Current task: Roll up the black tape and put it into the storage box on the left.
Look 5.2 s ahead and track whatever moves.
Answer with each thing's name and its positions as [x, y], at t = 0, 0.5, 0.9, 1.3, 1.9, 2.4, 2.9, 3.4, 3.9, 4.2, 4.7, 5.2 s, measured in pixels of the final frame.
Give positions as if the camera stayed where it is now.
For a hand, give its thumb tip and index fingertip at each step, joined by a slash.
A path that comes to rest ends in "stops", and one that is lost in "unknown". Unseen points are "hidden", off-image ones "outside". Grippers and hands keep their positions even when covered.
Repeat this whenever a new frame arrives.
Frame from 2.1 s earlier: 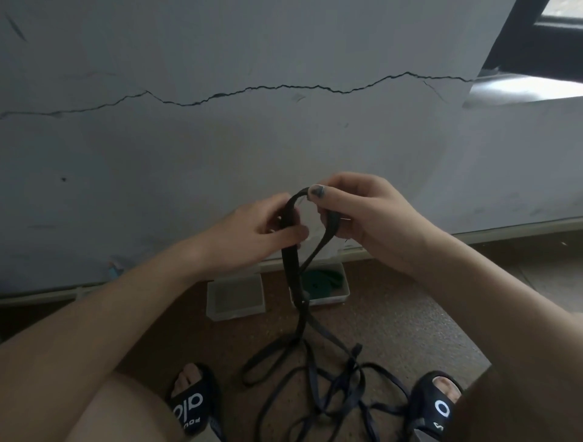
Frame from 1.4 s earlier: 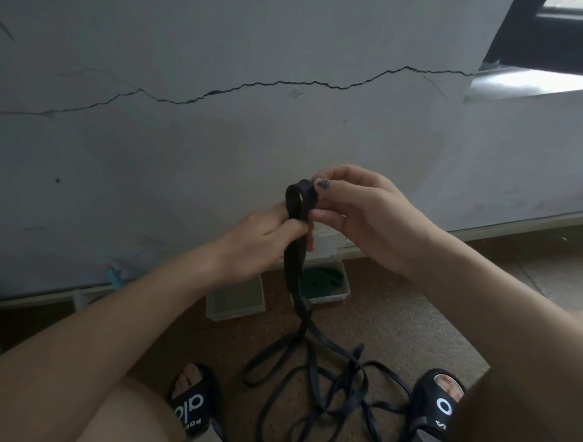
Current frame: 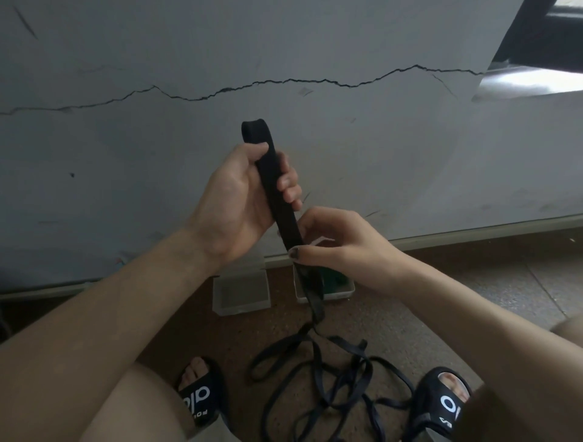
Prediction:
black flat tape: [288, 226] [279, 243] [276, 232] [280, 228] [280, 222] [291, 251] [287, 239] [302, 259] [291, 235] [297, 247] [290, 228] [292, 213]
left hand: [267, 149]/[286, 172] [232, 135]/[241, 156] [234, 134]/[250, 160] [231, 135]/[246, 159] [223, 171]/[231, 179] [300, 263]/[296, 261] [262, 231]/[250, 243] [296, 264]/[292, 258] [258, 234]/[256, 236] [302, 259]/[297, 255] [274, 236]/[261, 246] [275, 216]/[268, 226]
right hand: [295, 252]/[297, 244] [291, 266]/[296, 272] [286, 243]/[269, 234] [283, 246]/[285, 253] [301, 232]/[303, 256] [292, 262]/[310, 276] [305, 262]/[309, 259] [300, 271]/[295, 252] [314, 247]/[315, 244] [307, 258]/[303, 251] [316, 240]/[318, 239] [312, 257]/[320, 244]

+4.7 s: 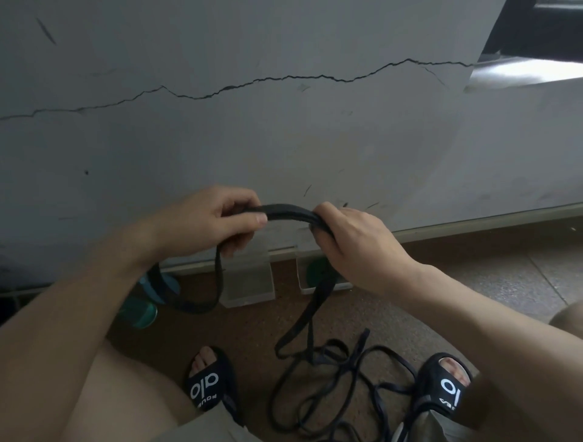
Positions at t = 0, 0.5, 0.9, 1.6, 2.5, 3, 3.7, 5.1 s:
black flat tape: [290, 213] [291, 198] [286, 217] [284, 222] [290, 219] [293, 230] [292, 235] [291, 302]
left hand: [275, 219]/[264, 230] [275, 198]/[270, 209] [265, 216]/[244, 233] [260, 213]/[239, 229] [269, 226]/[267, 231] [288, 239]/[288, 240] [273, 246]/[272, 246] [326, 283]/[318, 272]
right hand: [314, 225]/[316, 224] [312, 241]/[318, 227] [311, 254]/[316, 243] [311, 249]/[325, 248] [321, 226]/[335, 252] [309, 231]/[330, 261] [321, 225]/[340, 259] [307, 248]/[334, 270]

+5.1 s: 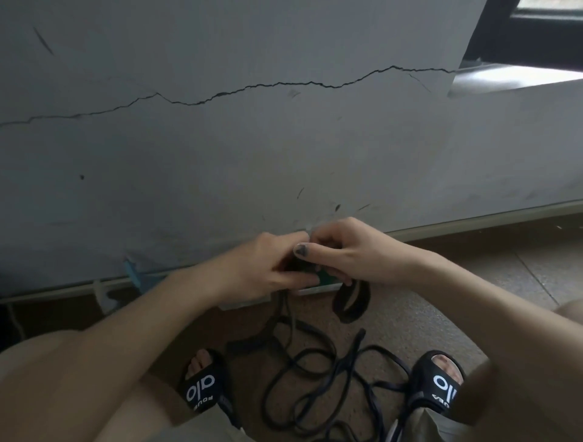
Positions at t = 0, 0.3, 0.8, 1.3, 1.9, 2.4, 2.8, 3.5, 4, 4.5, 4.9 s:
black flat tape: [282, 299] [289, 253] [293, 246] [294, 242] [307, 215] [301, 206] [307, 202] [301, 207] [302, 199] [304, 207] [314, 209]
left hand: [316, 280]/[309, 269] [281, 272]/[282, 258] [305, 270]/[307, 248] [313, 251]/[313, 243] [317, 221]/[312, 211] [309, 213]/[307, 205] [313, 209]/[309, 199] [316, 216]/[307, 201] [312, 204]/[303, 194] [310, 209]/[302, 205] [310, 217]/[302, 211]
right hand: [297, 246]/[324, 268] [318, 244]/[337, 261] [314, 229]/[316, 246] [306, 231]/[312, 227] [316, 210]/[328, 208] [315, 200]/[320, 198] [317, 198]/[320, 198] [311, 206]/[305, 215] [312, 199]/[297, 207] [317, 202]/[322, 208] [305, 212]/[319, 221]

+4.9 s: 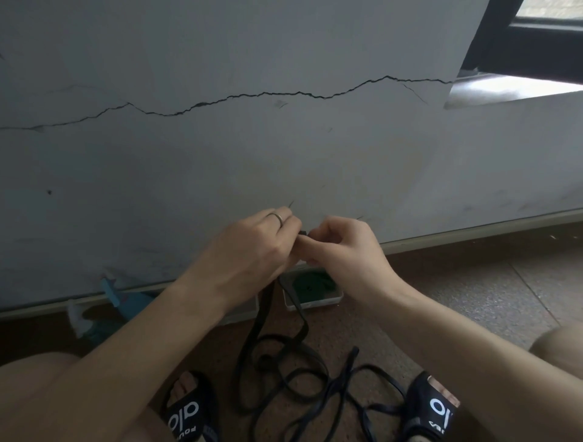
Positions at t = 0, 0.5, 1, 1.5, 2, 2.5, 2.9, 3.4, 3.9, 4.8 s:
black flat tape: [302, 234] [293, 225] [290, 243] [290, 232] [282, 244] [281, 235] [287, 230] [299, 221] [279, 224] [283, 262]
left hand: [297, 243]/[288, 235] [304, 236]/[301, 216] [295, 249]/[290, 236] [305, 241]/[299, 223] [298, 248]/[287, 237] [297, 243]/[285, 237] [302, 242]/[299, 223] [301, 225]/[306, 219] [283, 229]/[287, 221] [295, 261]/[293, 276]
right hand: [291, 238]/[307, 247] [304, 223]/[291, 227] [292, 238]/[296, 230] [300, 229]/[287, 235] [287, 240]/[295, 237] [295, 232]/[278, 239] [297, 231]/[286, 236] [305, 194]/[252, 222] [297, 209]/[274, 260] [295, 282]/[304, 253]

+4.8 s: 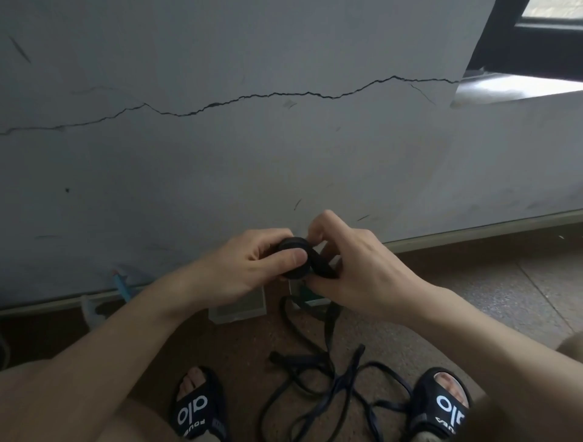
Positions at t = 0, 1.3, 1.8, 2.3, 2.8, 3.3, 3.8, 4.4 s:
black flat tape: [294, 255] [286, 263] [292, 278] [289, 270] [287, 263] [289, 261] [288, 269] [286, 262]
left hand: [306, 253]/[304, 268] [310, 275]/[311, 265] [312, 294]/[315, 270] [315, 285]/[319, 264] [313, 273]/[315, 259] [310, 269]/[310, 256] [319, 282]/[317, 266] [311, 276]/[311, 259]
right hand: [306, 274]/[314, 246] [295, 264]/[295, 271] [294, 275]/[294, 279] [298, 264]/[291, 272] [297, 261]/[291, 266] [309, 263]/[290, 265] [299, 266]/[296, 272] [305, 264]/[287, 269]

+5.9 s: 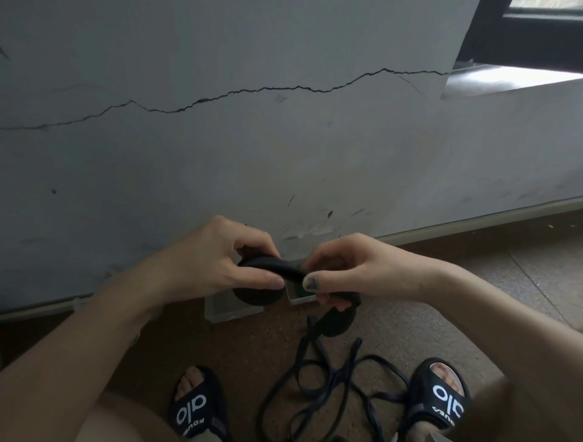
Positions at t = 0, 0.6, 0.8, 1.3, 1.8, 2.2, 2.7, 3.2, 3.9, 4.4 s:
black flat tape: [261, 276] [242, 256] [241, 252] [261, 253] [271, 265] [272, 262] [283, 264] [281, 260] [282, 263] [277, 261]
left hand: [285, 276]/[284, 268] [264, 246]/[263, 243] [261, 243]/[263, 238] [285, 253]/[290, 237] [302, 272]/[297, 258] [302, 271]/[302, 254] [301, 266]/[302, 253] [297, 261]/[300, 247] [298, 262]/[299, 247] [301, 274]/[300, 258]
right hand: [304, 278]/[306, 286] [326, 284]/[297, 239] [299, 303]/[286, 266] [278, 232]/[272, 259] [272, 259]/[281, 270] [282, 259]/[283, 265] [294, 250]/[279, 268] [303, 254]/[285, 268] [300, 251]/[282, 268] [292, 254]/[280, 265]

